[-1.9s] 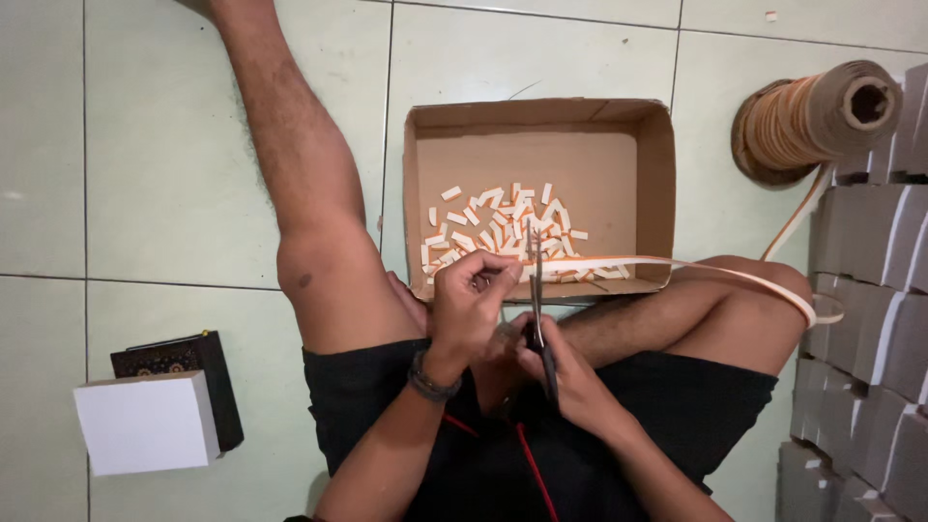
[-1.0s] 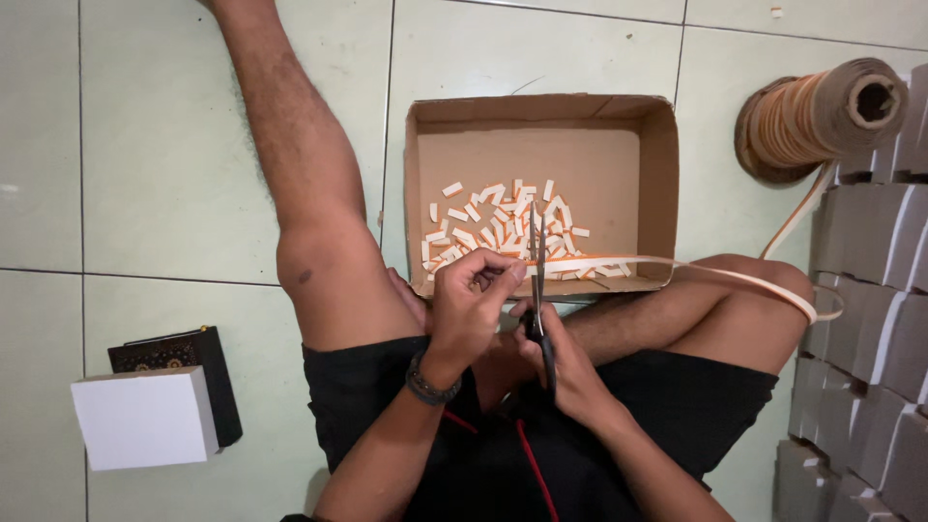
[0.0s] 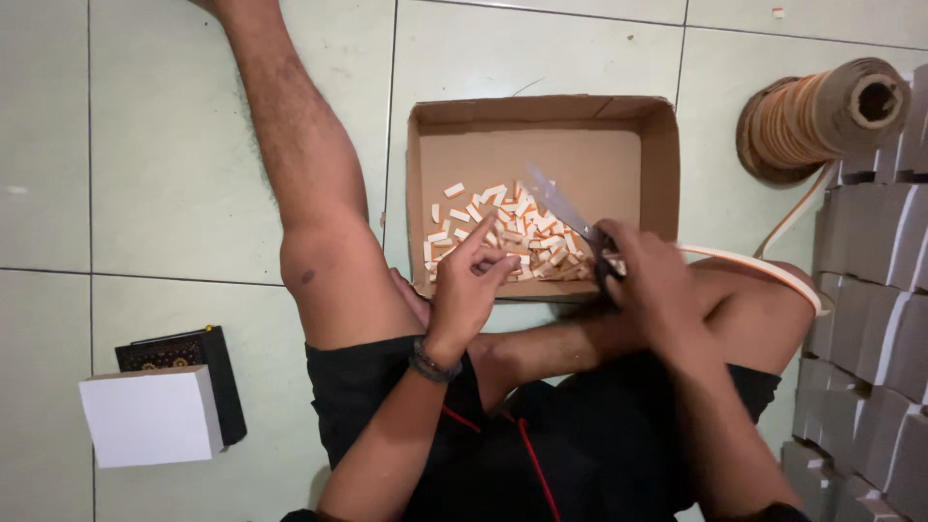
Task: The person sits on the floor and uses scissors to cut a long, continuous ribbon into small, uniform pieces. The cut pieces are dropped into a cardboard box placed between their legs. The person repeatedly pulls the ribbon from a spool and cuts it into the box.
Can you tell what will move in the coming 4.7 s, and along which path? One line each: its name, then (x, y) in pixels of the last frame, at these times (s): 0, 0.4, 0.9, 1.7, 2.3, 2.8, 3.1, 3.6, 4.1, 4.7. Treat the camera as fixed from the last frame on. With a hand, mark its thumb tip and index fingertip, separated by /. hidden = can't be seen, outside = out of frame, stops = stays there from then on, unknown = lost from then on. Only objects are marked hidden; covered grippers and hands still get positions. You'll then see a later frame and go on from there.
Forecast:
black-handled scissors: (584, 232) (597, 242) (592, 257) (600, 235) (569, 232) (575, 229) (569, 231) (574, 235) (618, 272) (553, 325)
long white and orange ribbon: (710, 252) (730, 275) (727, 280) (716, 296) (699, 290) (690, 286) (690, 287) (691, 285) (691, 276) (686, 256)
left hand: (513, 260)/(493, 214) (519, 257)/(518, 249) (521, 255)/(516, 236) (525, 254)/(522, 233) (538, 261)/(540, 252) (536, 258)/(540, 252) (534, 262)/(537, 259) (540, 265)/(543, 259) (531, 264)/(532, 261) (519, 257)/(521, 254)
right hand: (604, 278)/(600, 225) (634, 283)/(628, 243) (631, 289)/(610, 253) (596, 272)/(599, 239) (553, 273)/(563, 232) (550, 268)/(563, 230) (547, 274)/(561, 236) (549, 274)/(563, 236) (578, 278)/(605, 228) (542, 365)/(532, 357)

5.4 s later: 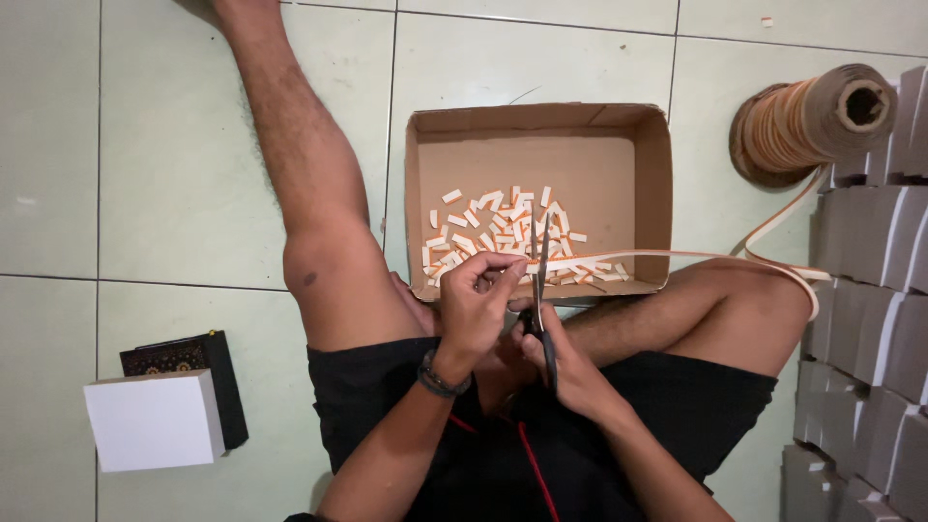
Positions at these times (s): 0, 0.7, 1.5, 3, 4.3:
black-handled scissors: (539, 294) (540, 292) (543, 290) (585, 232) (583, 256)
long white and orange ribbon: (674, 254) (671, 251) (674, 248) (702, 245) (712, 288)
left hand: (523, 263)/(525, 259) (528, 265)/(529, 260) (538, 264)/(537, 257) (512, 257)/(513, 232) (538, 268)/(534, 262)
right hand: (522, 334)/(513, 312) (522, 334)/(514, 305) (525, 331)/(516, 305) (597, 268)/(596, 225) (578, 298)/(589, 264)

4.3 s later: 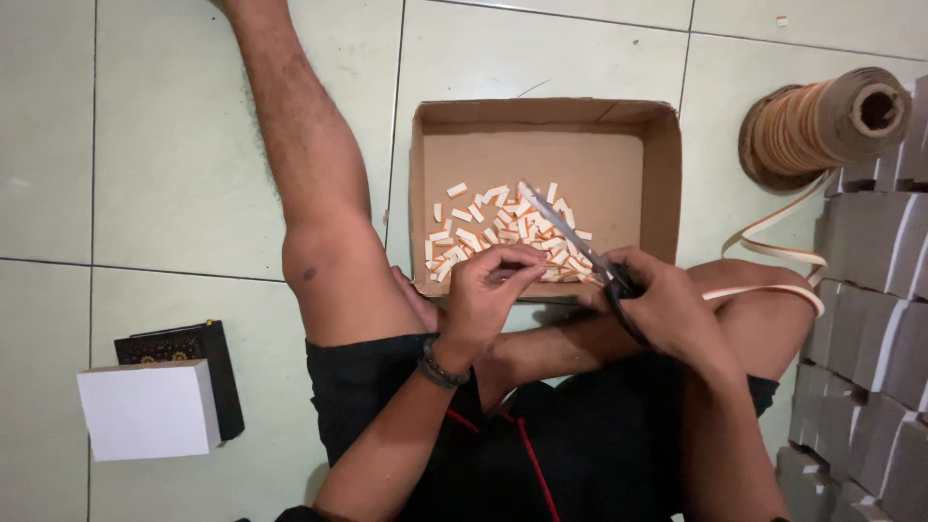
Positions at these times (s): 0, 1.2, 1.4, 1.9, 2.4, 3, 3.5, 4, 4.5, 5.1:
long white and orange ribbon: (721, 293) (703, 288) (699, 286) (698, 287) (696, 289) (693, 289) (693, 281) stops
right hand: (584, 299)/(596, 265) (566, 280)/(590, 246) (561, 281)/(587, 247) (558, 274)/(594, 249) (560, 280)/(606, 255) (555, 280)/(596, 256) (555, 282)/(590, 250) (556, 284)/(585, 255) (556, 286)/(584, 253) (553, 292)/(575, 256)

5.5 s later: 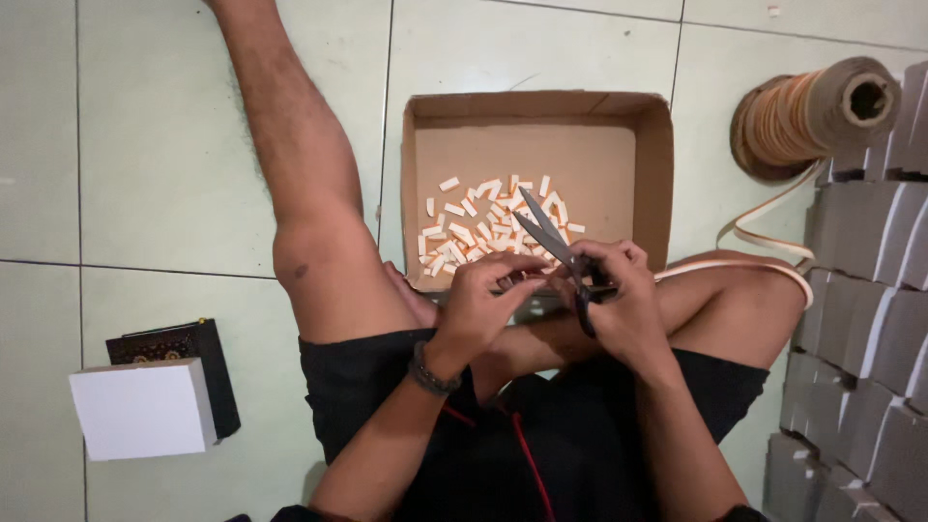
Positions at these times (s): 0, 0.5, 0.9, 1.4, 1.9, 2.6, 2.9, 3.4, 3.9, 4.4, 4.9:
black-handled scissors: (567, 258) (642, 289) (552, 354) (544, 301) (546, 299) (552, 274) (598, 212) (585, 220) (577, 220) (573, 227) (569, 217)
long white and orange ribbon: (686, 268) (702, 268) (674, 259) (687, 251) (688, 247) (689, 235) (710, 242) (709, 251) (700, 258) (696, 255) (689, 251)
left hand: (548, 283)/(549, 268) (522, 262)/(527, 261) (506, 255)/(510, 251) (531, 274)/(538, 271) (535, 274)/(542, 272) (533, 258)/(539, 256) (516, 256)/(517, 226) (519, 251)/(517, 242) (521, 246)/(509, 217) (517, 245)/(514, 238) (528, 253)/(531, 248)
right hand: (551, 286)/(567, 253) (600, 349)/(577, 300) (536, 406)/(535, 392) (525, 357)/(527, 334) (531, 352)/(522, 327) (536, 326)/(530, 304) (593, 260)/(600, 211) (597, 256)/(592, 217) (565, 264)/(566, 224) (569, 271)/(567, 234) (546, 259)/(554, 219)

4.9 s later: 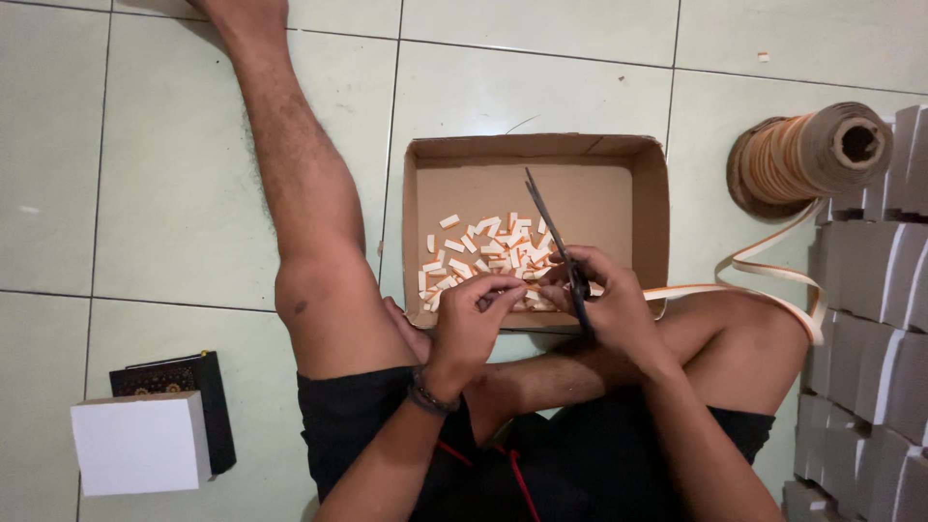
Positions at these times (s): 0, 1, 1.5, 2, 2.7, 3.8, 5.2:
black-handled scissors: (563, 254) (558, 257) (562, 258) (553, 264) (536, 377) (530, 318) (574, 280)
long white and orange ribbon: (682, 290) (678, 300) (676, 300) (676, 299) (659, 290) (660, 278) (712, 297)
left hand: (523, 289)/(525, 284) (524, 287)/(530, 282) (524, 289)/(531, 283) (527, 295)/(533, 290) (499, 275)/(502, 271) (513, 287)/(516, 284) (509, 281)/(501, 269)
right hand: (540, 295)/(548, 256) (538, 297)/(546, 262) (536, 299)/(549, 261) (535, 304)/(544, 267) (525, 417)/(520, 420) (510, 359)/(502, 339) (615, 309)/(606, 281)

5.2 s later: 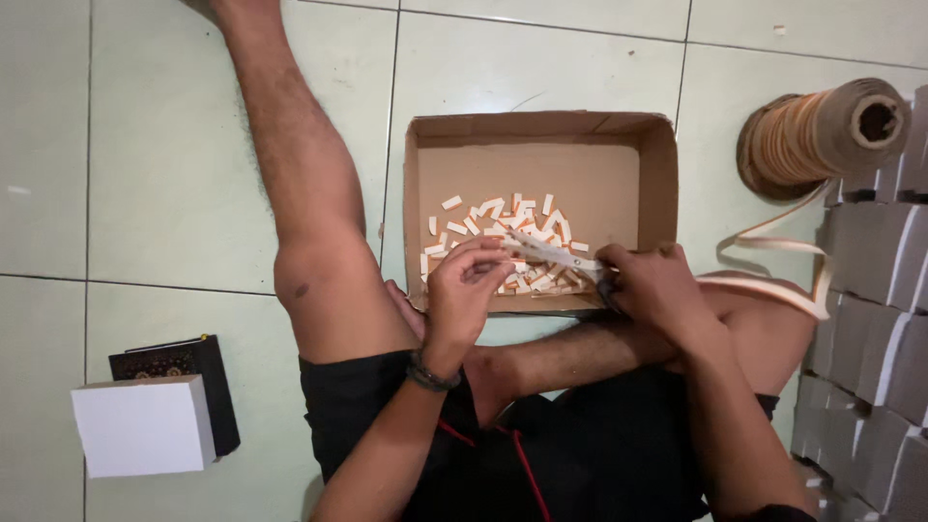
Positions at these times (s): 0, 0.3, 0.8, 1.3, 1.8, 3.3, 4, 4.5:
black-handled scissors: (577, 262) (604, 239) (596, 255) (584, 257) (561, 245) (555, 259) (539, 361) (535, 306)
long white and orange ribbon: (718, 280) (725, 287) (714, 287) (708, 283) (688, 290) (686, 292) (668, 274) (673, 272)
left hand: (513, 264)/(505, 252) (526, 266)/(522, 259) (530, 275)/(527, 257) (529, 274)/(530, 266) (540, 279)/(541, 273) (537, 288)/(543, 285) (507, 263)/(510, 259) (517, 272)/(520, 270)
right hand: (618, 292)/(610, 264) (615, 281)/(610, 240) (590, 296)/(593, 255) (581, 293)/(585, 256) (543, 290)/(553, 252) (545, 294)/(557, 257) (524, 404)/(525, 400) (516, 346)/(508, 327)

